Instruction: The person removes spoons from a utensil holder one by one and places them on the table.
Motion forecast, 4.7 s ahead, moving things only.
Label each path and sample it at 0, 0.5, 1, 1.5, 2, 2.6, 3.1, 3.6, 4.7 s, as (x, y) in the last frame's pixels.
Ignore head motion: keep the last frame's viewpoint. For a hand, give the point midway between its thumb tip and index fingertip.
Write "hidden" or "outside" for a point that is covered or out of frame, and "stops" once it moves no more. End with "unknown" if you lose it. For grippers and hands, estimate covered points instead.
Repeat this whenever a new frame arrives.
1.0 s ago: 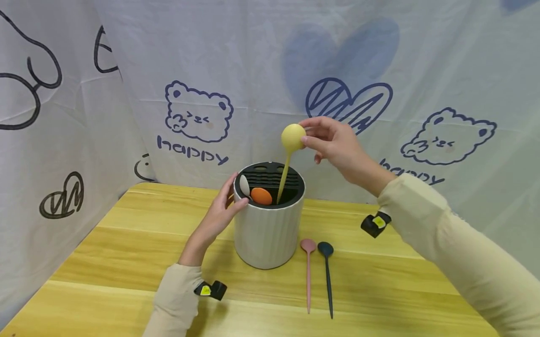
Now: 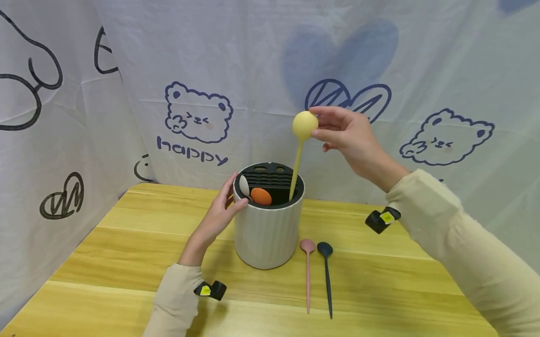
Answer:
yellow plastic spoon: (300, 148) (309, 143) (314, 169) (329, 191) (333, 209) (339, 229) (346, 250) (347, 262) (345, 267)
right hand: (306, 125) (313, 120) (315, 144) (328, 165) (333, 183) (339, 202) (343, 220) (343, 231) (338, 237)

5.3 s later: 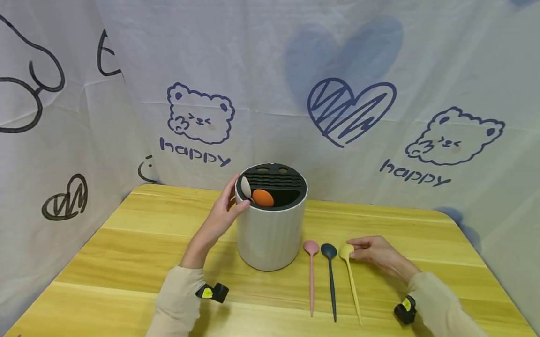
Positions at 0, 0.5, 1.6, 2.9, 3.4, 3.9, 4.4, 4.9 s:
right hand: (342, 244) (342, 245) (341, 242) (332, 221) (325, 208) (311, 196) (299, 191) (286, 192)

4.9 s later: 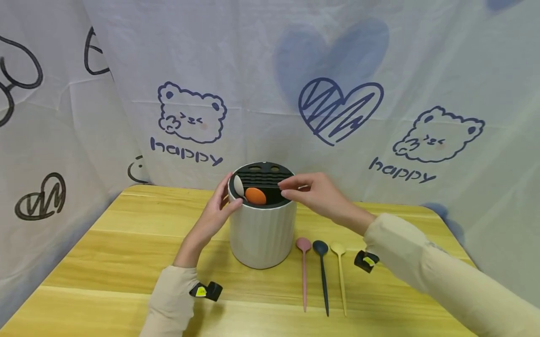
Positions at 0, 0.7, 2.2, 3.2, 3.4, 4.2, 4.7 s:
orange plastic spoon: (256, 196) (256, 196) (255, 194) (261, 183) (263, 180) (268, 171) (271, 164)
right hand: (278, 189) (261, 195) (257, 195) (262, 182) (263, 177) (266, 163) (270, 152)

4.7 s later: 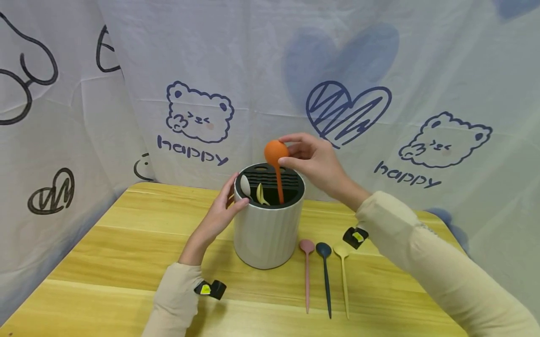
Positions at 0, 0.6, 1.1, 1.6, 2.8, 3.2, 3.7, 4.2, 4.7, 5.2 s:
orange plastic spoon: (278, 165) (284, 157) (292, 150) (305, 145) (317, 200) (320, 209) (326, 218) (338, 236) (350, 246) (359, 258)
right hand: (277, 153) (288, 140) (297, 132) (309, 124) (316, 176) (318, 184) (324, 192) (333, 208) (345, 217) (351, 229)

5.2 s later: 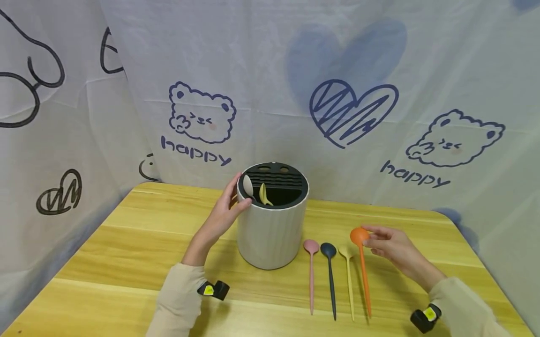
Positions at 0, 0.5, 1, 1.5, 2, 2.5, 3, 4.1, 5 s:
orange plastic spoon: (363, 259) (367, 270) (370, 277) stops
right hand: (355, 230) (359, 239) (362, 245) (362, 247) (362, 247) (361, 248) (362, 247) (336, 222) (319, 208)

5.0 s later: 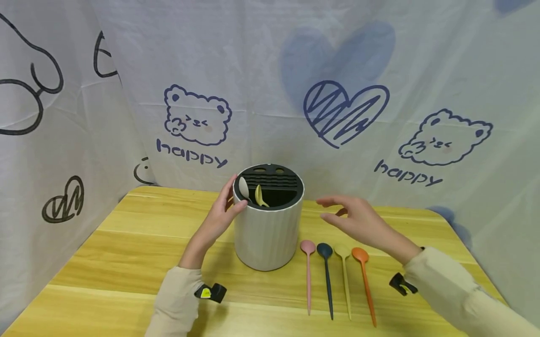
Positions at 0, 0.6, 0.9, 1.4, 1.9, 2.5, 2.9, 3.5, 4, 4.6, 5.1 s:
yellow plastic spoon: (260, 197) (260, 197) (260, 197) (260, 197) (260, 197) (259, 194) (259, 195) (259, 193) (265, 185) (271, 176) (275, 175)
right hand: (315, 206) (295, 198) (289, 197) (271, 198) (263, 194) (258, 197) (259, 198) (261, 192) (267, 182) (274, 170) (277, 165)

